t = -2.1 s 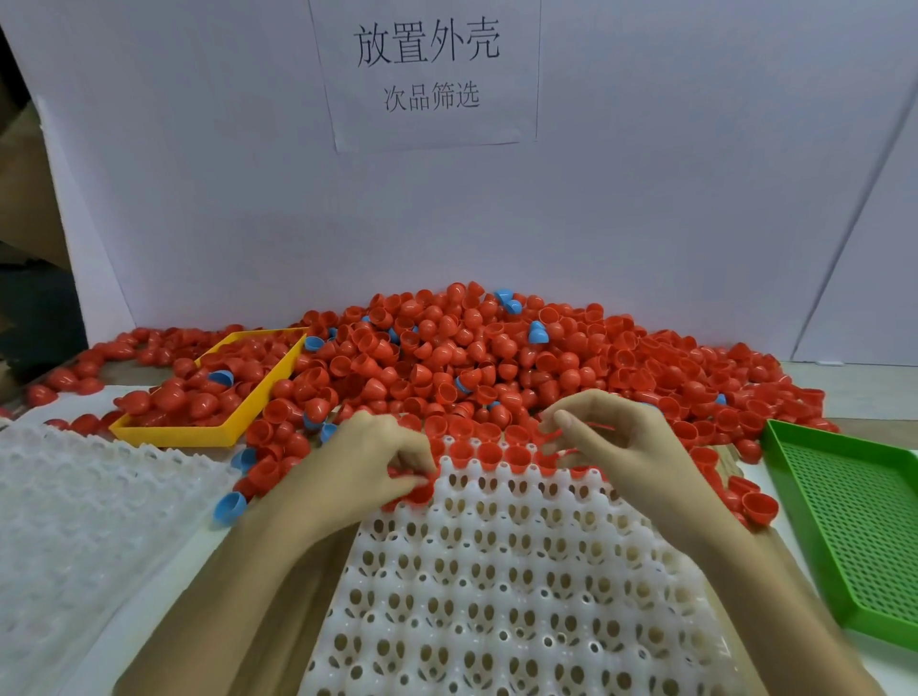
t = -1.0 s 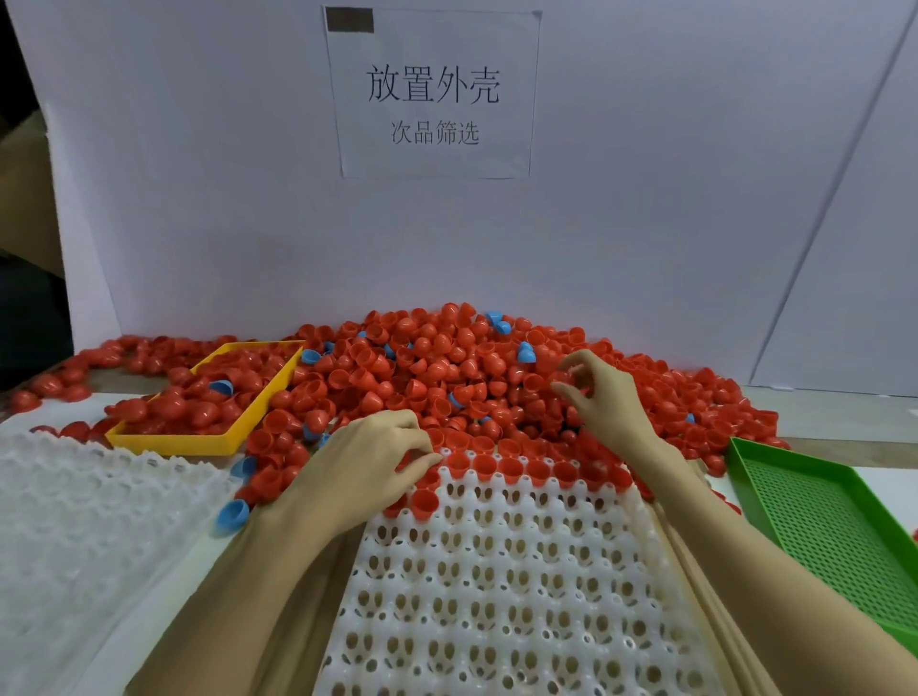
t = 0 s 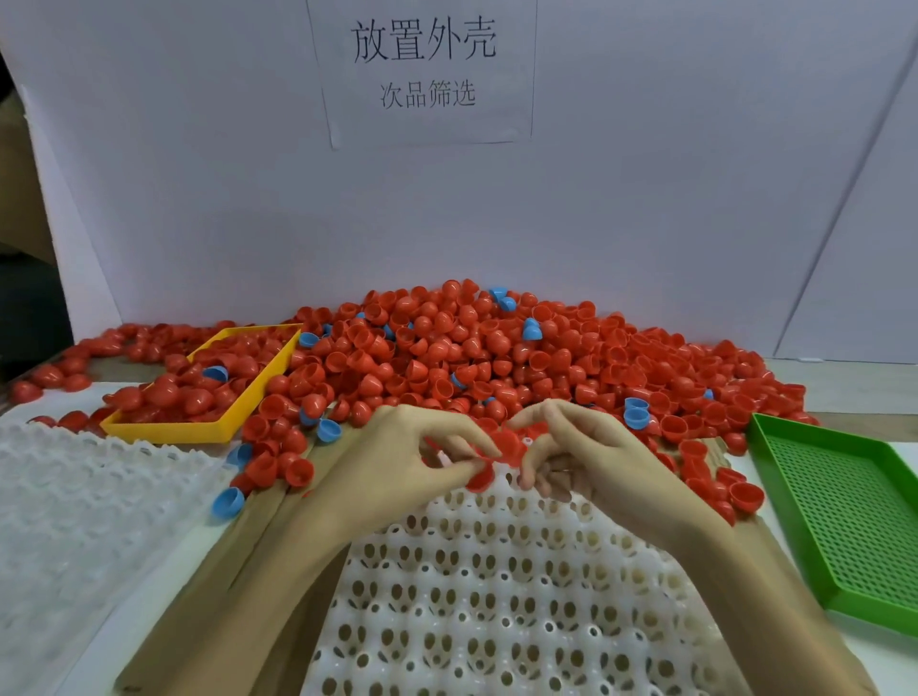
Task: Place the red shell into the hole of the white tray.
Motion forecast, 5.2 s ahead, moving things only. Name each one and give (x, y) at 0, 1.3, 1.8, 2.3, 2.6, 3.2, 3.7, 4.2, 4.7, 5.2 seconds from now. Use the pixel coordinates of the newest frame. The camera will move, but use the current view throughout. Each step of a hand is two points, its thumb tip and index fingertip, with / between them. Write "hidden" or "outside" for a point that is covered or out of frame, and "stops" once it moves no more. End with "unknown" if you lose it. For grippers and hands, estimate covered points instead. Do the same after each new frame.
red shell: (479, 475) (455, 493) stops
red shell: hidden hidden (557, 401) (515, 440) (495, 460) (489, 499) stops
red shell: hidden hidden hidden hidden hidden hidden (651, 416) (554, 420) (525, 470) (526, 472)
left hand: (477, 461)/(498, 449) (470, 470)/(487, 438) (489, 435)/(502, 401) (493, 427)/(509, 424) (491, 450)/(497, 432) (497, 488)/(496, 487) (506, 472)/(497, 475) (514, 446)/(553, 418) (486, 463)/(530, 457) (511, 449)/(512, 448)
right hand: (543, 404)/(510, 429) (594, 399)/(578, 388) (569, 400)/(558, 374) (528, 448)/(527, 429) (513, 467)/(497, 443) (679, 429)/(656, 395) (656, 409)/(654, 386) (570, 412)/(543, 405) (540, 458)/(517, 421) (523, 481)/(522, 447)

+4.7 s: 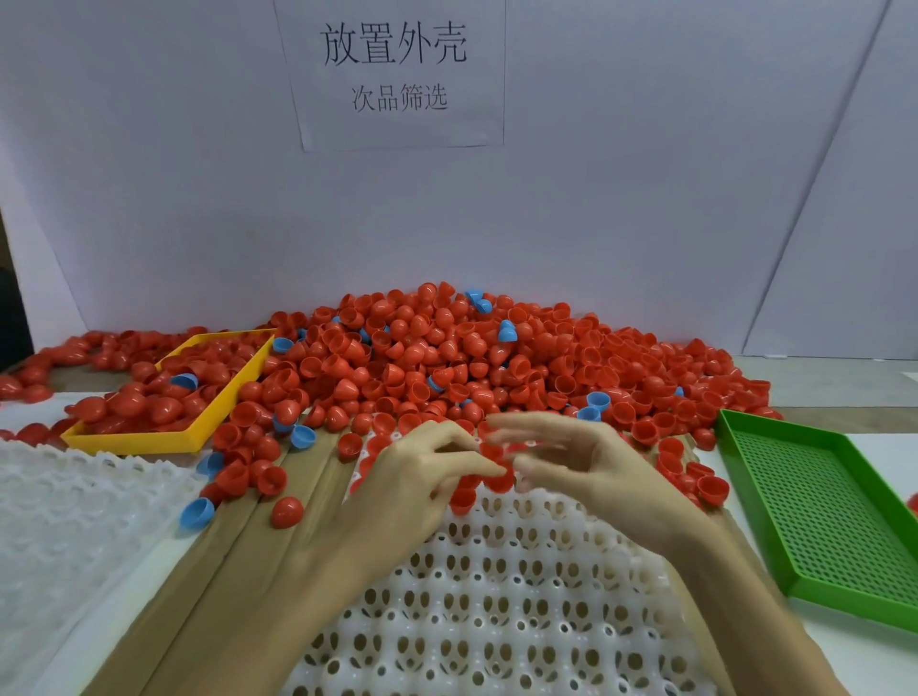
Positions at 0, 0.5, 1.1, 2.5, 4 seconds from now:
red shell: (496, 471) (497, 472) (493, 499) stops
blue shell: hidden hidden hidden (467, 375) (391, 410)
left hand: (459, 465)/(502, 458) (483, 451)/(483, 449) (502, 492)/(513, 455) (453, 439)/(431, 462) (424, 410)/(425, 390)
right hand: (511, 459)/(489, 423) (495, 482)/(494, 448) (582, 402)/(560, 411) (477, 387)/(465, 365) (521, 407)/(517, 394)

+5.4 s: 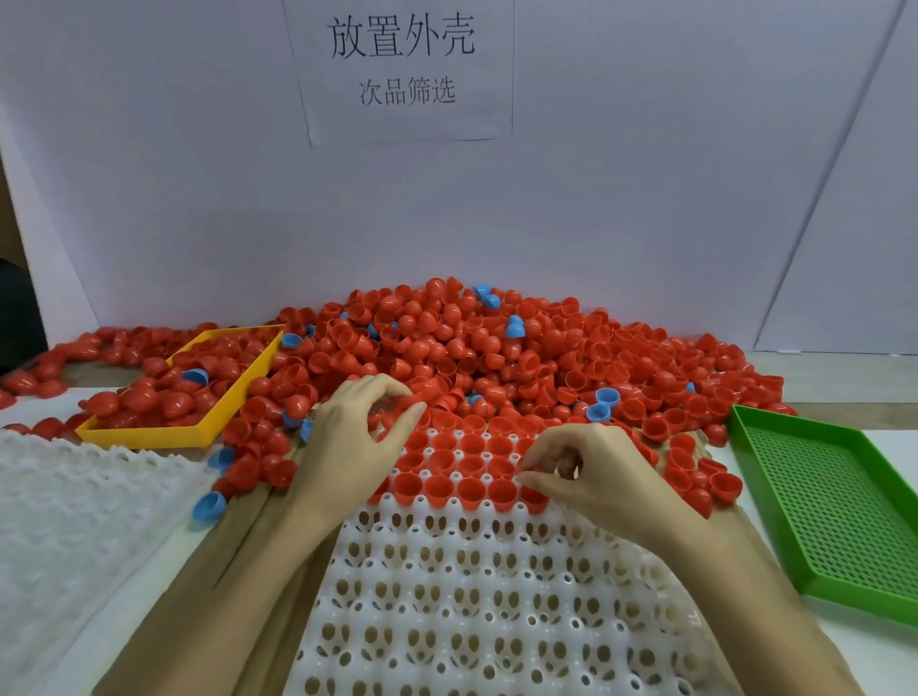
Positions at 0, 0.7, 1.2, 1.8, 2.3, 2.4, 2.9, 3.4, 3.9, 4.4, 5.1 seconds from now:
red shell: hidden (507, 451) (571, 496) (562, 492) stops
red shell: hidden hidden hidden hidden hidden hidden hidden hidden hidden (571, 356) (519, 421)
left hand: (419, 408)/(414, 406) (523, 492)/(514, 424) (421, 418)/(419, 414) (412, 415)/(413, 414) (373, 398)/(365, 408) (374, 400)/(364, 409) (368, 403)/(351, 428) (384, 408)/(371, 421) (378, 398)/(363, 413) (383, 399)/(370, 414) (518, 464)/(530, 398)
right hand: (520, 473)/(523, 470) (519, 447)/(510, 443) (564, 489)/(552, 477) (554, 478)/(540, 469) (614, 415)/(612, 431) (614, 419)/(614, 435) (601, 429)/(589, 416) (592, 435)/(586, 420) (607, 384)/(590, 377) (578, 367)/(573, 370) (520, 442)/(516, 464)

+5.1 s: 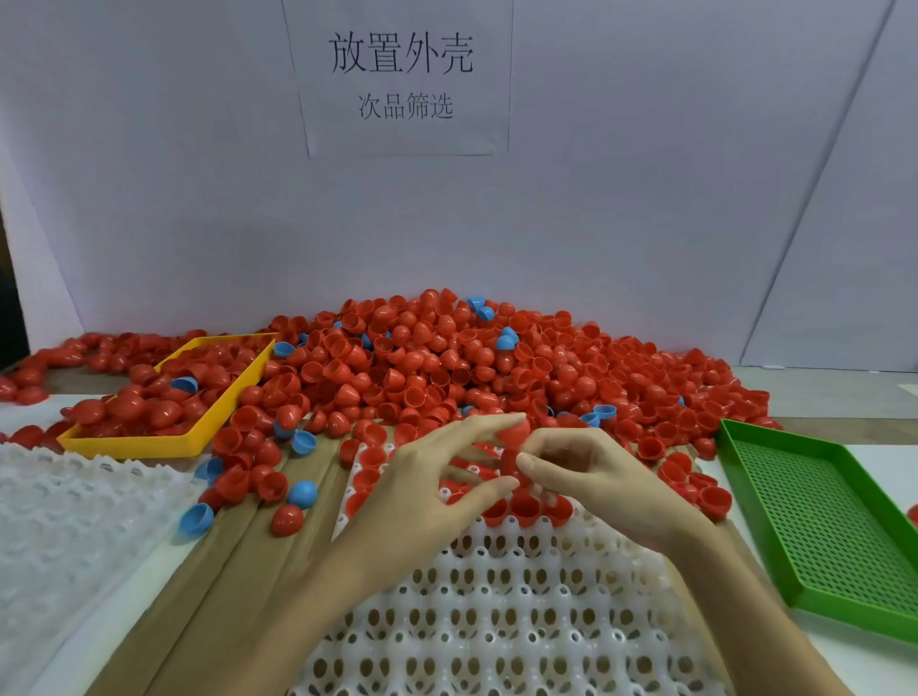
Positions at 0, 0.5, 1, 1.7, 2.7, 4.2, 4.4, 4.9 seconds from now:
red shell: (515, 433) (491, 435) (497, 441) (591, 506) hidden (590, 510) stops
left hand: (515, 476)/(527, 411) (505, 463)/(490, 416) (498, 473)/(504, 406) (400, 402)/(408, 395) (410, 404)/(420, 401) (493, 456)/(500, 443) (491, 456)/(499, 449) (498, 451)/(500, 444)
right hand: (516, 454)/(511, 477) (511, 459)/(504, 456) (501, 472)/(500, 440) (579, 492)/(577, 485) (626, 418)/(611, 385) (541, 434)/(523, 464) (538, 443)/(518, 438) (536, 439)/(536, 430)

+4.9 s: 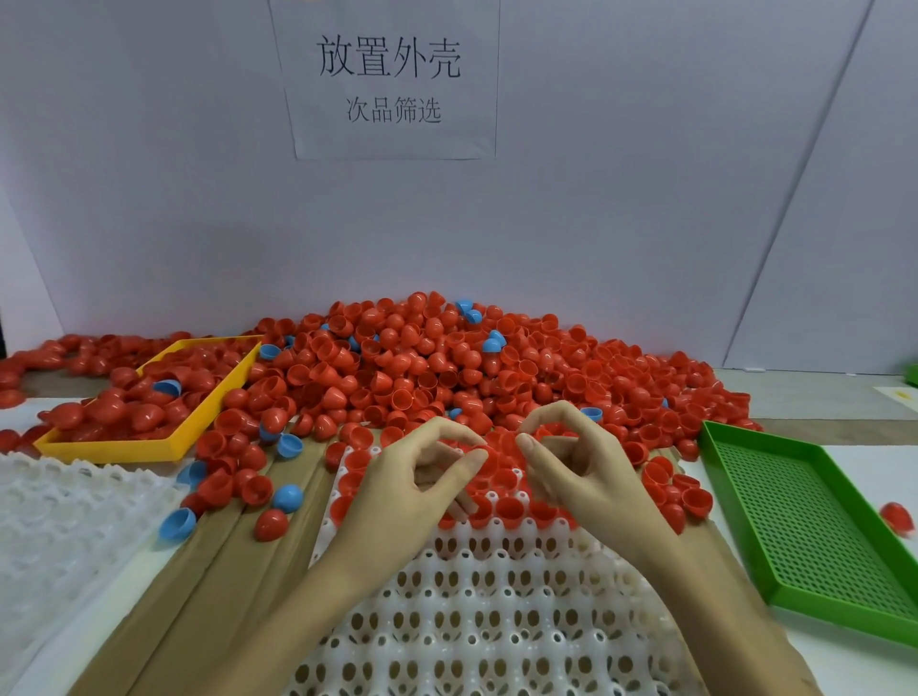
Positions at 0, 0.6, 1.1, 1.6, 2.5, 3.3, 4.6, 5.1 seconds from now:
red shell: (508, 448) (507, 434) (608, 464) (604, 509) (602, 513) (602, 513) hidden hidden
blue shell: (288, 498) (288, 498) (288, 498) (288, 498) (288, 498) (288, 498) hidden (471, 506)
red shell: (271, 524) (271, 524) (271, 524) hidden hidden (211, 368) hidden hidden
left hand: (483, 453)/(484, 447) (507, 483)/(506, 457) (440, 445)/(447, 443) (323, 438)/(312, 444) (313, 460)/(335, 417) (264, 371)/(245, 350) (299, 412)/(315, 402) (479, 463)/(493, 449)
right hand: (520, 442)/(521, 433) (514, 460)/(515, 426) (605, 459)/(601, 456) (591, 491)/(594, 490) (596, 438)/(595, 465) (560, 446)/(539, 448) (549, 451)/(535, 461) (491, 488)/(475, 445)

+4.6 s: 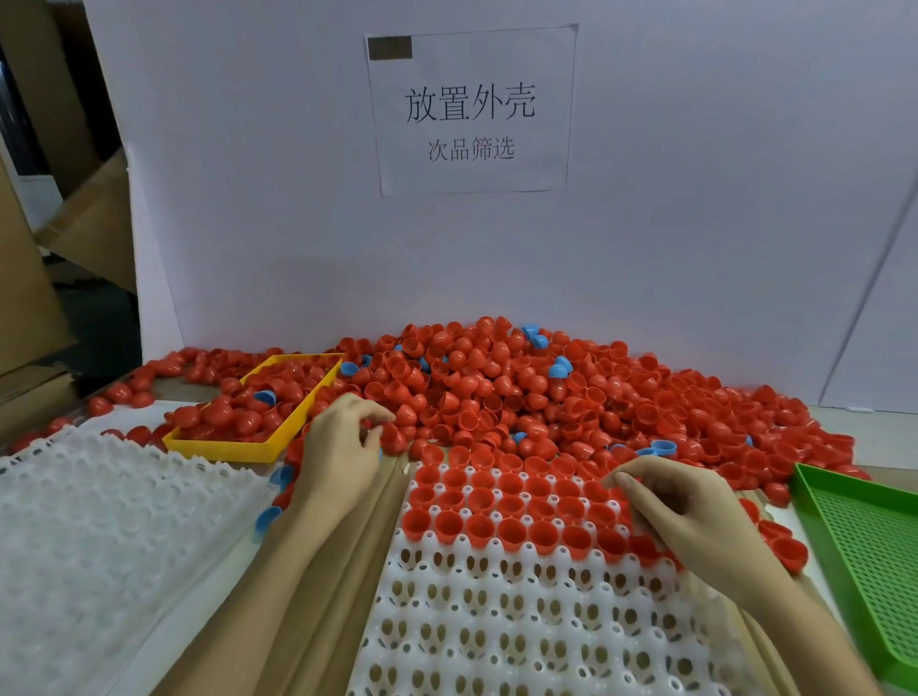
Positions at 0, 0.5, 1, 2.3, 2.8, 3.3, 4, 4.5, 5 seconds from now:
red shell: hidden hidden hidden hidden (425, 420) (573, 484) (357, 409) hidden hidden
left hand: (377, 426)/(391, 417) (549, 487)/(562, 474) (315, 389)/(312, 378) (408, 450)/(421, 420) (423, 429)/(426, 400) (539, 469)/(560, 462) (375, 401)/(372, 380) (454, 419)/(471, 391) (431, 411)/(429, 391)
right hand: (619, 481)/(605, 491) (561, 513)/(546, 468) (579, 503)/(570, 461) (604, 476)/(584, 483) (610, 472)/(588, 480) (577, 499)/(567, 452) (600, 477)/(579, 474) (603, 479)/(582, 486) (610, 475)/(589, 478)

